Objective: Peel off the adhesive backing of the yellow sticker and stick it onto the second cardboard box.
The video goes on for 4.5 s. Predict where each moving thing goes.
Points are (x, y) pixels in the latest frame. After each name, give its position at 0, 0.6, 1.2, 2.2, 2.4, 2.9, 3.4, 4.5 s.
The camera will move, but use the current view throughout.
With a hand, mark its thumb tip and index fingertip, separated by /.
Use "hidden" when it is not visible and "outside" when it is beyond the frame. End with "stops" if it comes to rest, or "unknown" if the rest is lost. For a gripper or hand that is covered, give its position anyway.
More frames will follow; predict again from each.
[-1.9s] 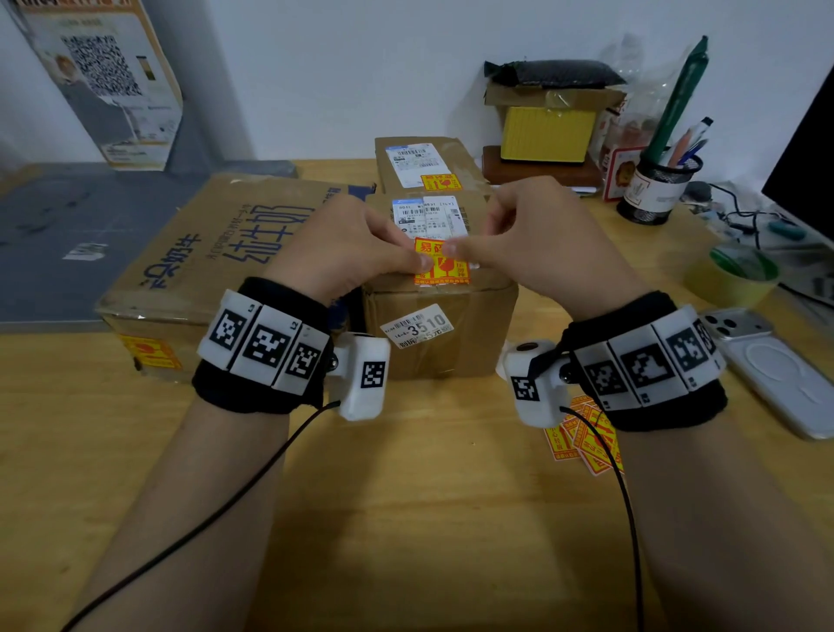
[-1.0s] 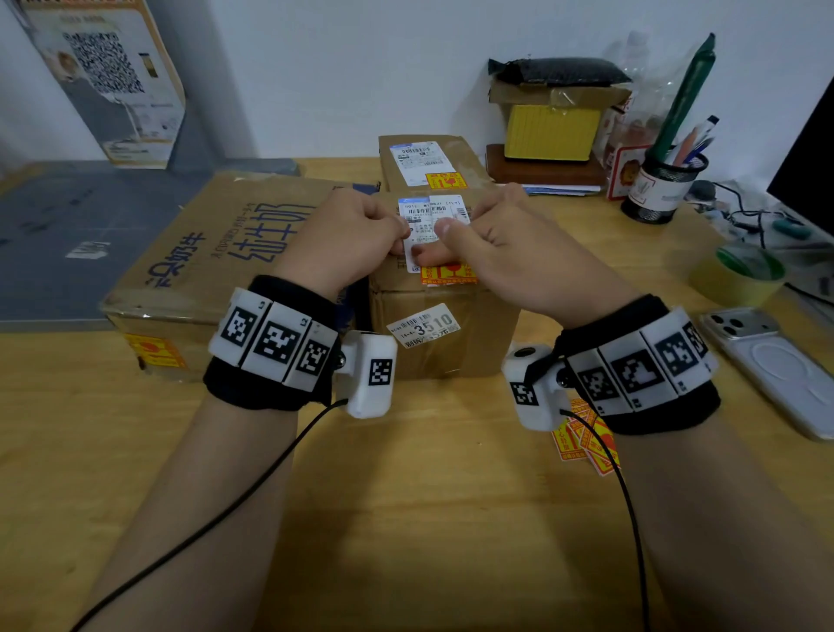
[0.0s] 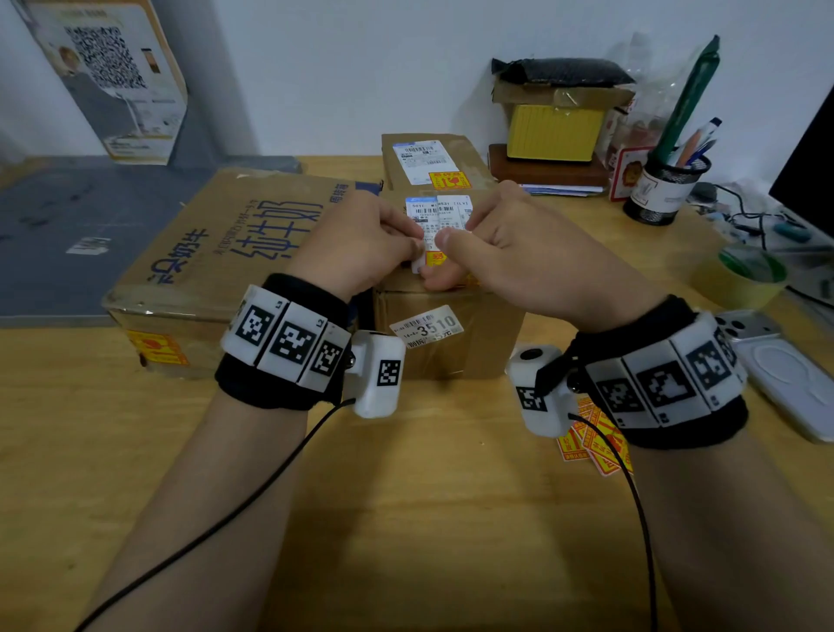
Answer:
left hand: (423, 243)/(428, 235) (421, 246)/(432, 235) (422, 246)/(427, 233) (420, 246)/(430, 234) (421, 248)/(433, 235) (421, 247)/(432, 233) (420, 247)/(434, 235) (409, 249)/(392, 257)
right hand: (438, 228)/(428, 273) (447, 213)/(430, 253) (474, 215)/(451, 269) (487, 222)/(487, 270) (488, 226)/(503, 279) (477, 224)/(498, 287) (442, 219)/(443, 269) (499, 266)/(495, 273)

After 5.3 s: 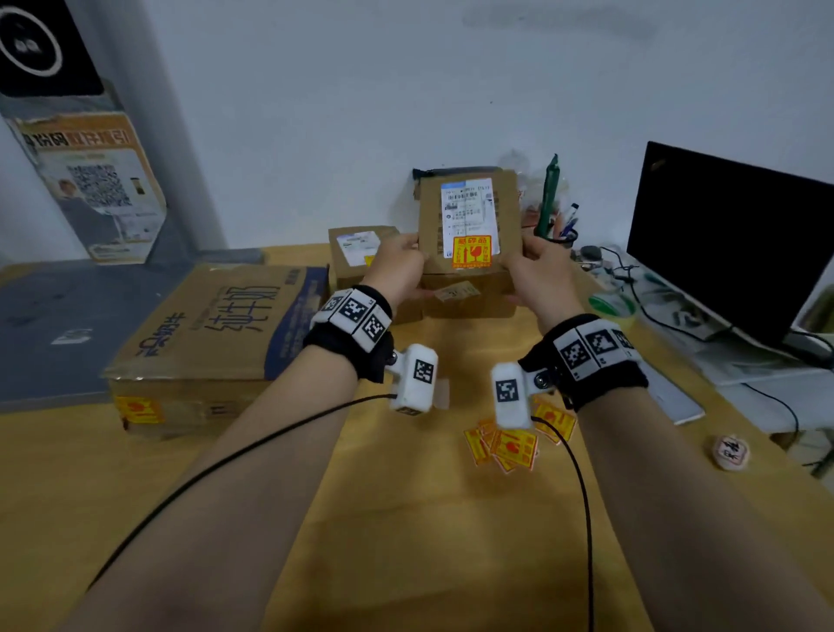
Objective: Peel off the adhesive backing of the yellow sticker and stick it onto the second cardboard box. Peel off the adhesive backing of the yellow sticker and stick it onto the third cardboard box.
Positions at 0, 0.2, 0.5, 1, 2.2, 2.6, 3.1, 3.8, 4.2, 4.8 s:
small cardboard box labeled 3510: (469, 244) (466, 278) (465, 271) stops
large cardboard milk box with blue print: (219, 339) (219, 339) (219, 339) (219, 339) (239, 305) (356, 338) (375, 376) (365, 366) stops
left hand: (420, 260)/(439, 239) (429, 272)/(434, 259) (433, 259)/(439, 250) (351, 275)/(369, 257) (184, 305)/(157, 296) (294, 320)/(298, 316) (331, 340)/(325, 335) (464, 330)/(488, 325) (472, 337)/(494, 334) (465, 335)/(483, 333)
right hand: (503, 250)/(491, 234) (485, 277)/(480, 261) (477, 271)/(486, 252) (413, 292)/(423, 272) (308, 323)/(317, 329) (407, 339)/(449, 326) (411, 371)/(435, 368) (535, 405)/(565, 402) (544, 438)/(563, 414) (541, 407)/(568, 395)

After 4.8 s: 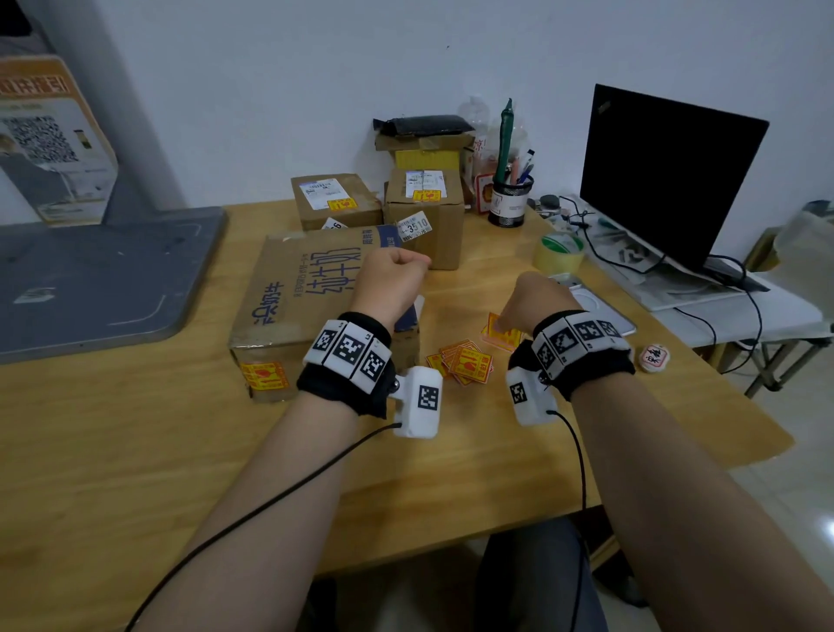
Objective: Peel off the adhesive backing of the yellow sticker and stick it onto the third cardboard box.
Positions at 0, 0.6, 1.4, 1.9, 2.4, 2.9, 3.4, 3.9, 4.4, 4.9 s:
yellow fragile sticker: (503, 330) (414, 247) (348, 219) (357, 215) (357, 213) (356, 213) (347, 217) (345, 217) (352, 209) (373, 204)
left hand: (421, 263)/(437, 260) (399, 237)/(403, 250) (325, 212)/(333, 221) (322, 204)/(339, 213) (327, 202)/(340, 213) (330, 204)/(344, 209) (335, 203)/(345, 216) (338, 210)/(347, 220) (318, 204)/(324, 216) (307, 205)/(317, 213)
right hand: (494, 331)/(517, 318) (419, 242)/(426, 257) (349, 218)/(362, 202) (371, 204)/(372, 185) (371, 204)/(372, 184) (368, 203)/(367, 183) (353, 211)/(352, 211) (345, 195)/(349, 218) (369, 198)/(370, 213) (405, 195)/(379, 200)

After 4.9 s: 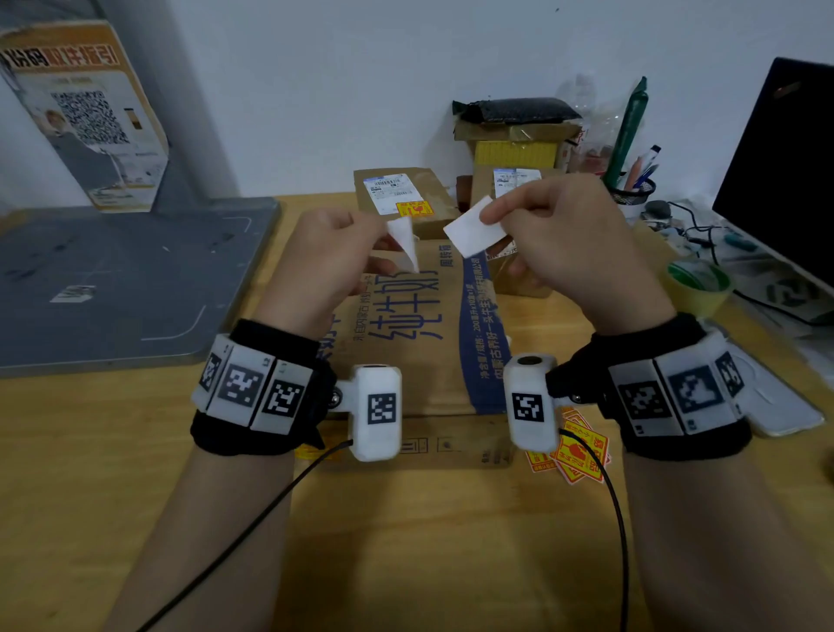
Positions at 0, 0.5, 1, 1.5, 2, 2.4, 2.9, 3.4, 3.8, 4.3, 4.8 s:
yellow fragile sticker: (474, 228) (488, 228) (497, 259) (476, 301) (434, 307) (421, 352) (417, 364) stops
white sticker backing paper: (404, 241) (507, 291) (517, 338) (529, 395) (544, 463) (544, 463) (544, 463) hidden hidden hidden hidden
left hand: (381, 222)/(394, 236) (477, 271)/(497, 294) (485, 266)/(478, 264) (462, 276)/(463, 291) (399, 298)/(411, 310) (400, 341)/(396, 352) (401, 356)/(396, 369) (400, 356)/(394, 361) stops
right hand: (519, 215)/(482, 221) (527, 204)/(488, 204) (516, 232)/(488, 242) (460, 242)/(462, 236) (455, 306)/(462, 327) (434, 346)/(453, 371) (427, 361)/(443, 378) (426, 373)/(448, 387) (423, 375)/(449, 386) (424, 376)/(450, 381) (431, 378)/(461, 376)

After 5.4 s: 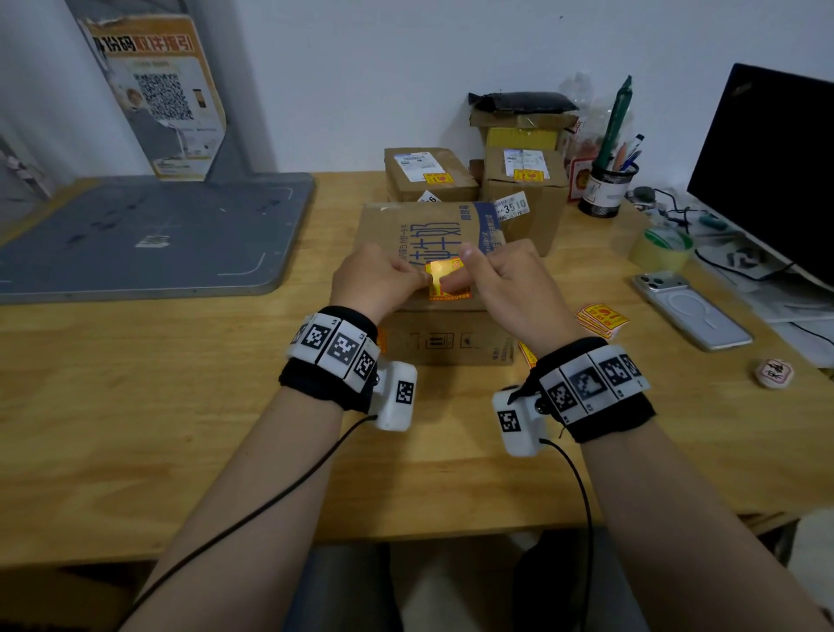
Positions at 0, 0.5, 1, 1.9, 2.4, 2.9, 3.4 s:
left hand: (426, 271)/(420, 283) (412, 263)/(417, 277) (404, 231)/(418, 271) (402, 215)/(421, 273) (407, 217)/(423, 274) (406, 223)/(419, 274) (418, 240)/(420, 280)
right hand: (462, 237)/(440, 277) (459, 251)/(439, 288) (445, 256)/(432, 282) (454, 257)/(446, 285) (456, 256)/(452, 296) (481, 253)/(481, 297) (475, 267)/(473, 298)

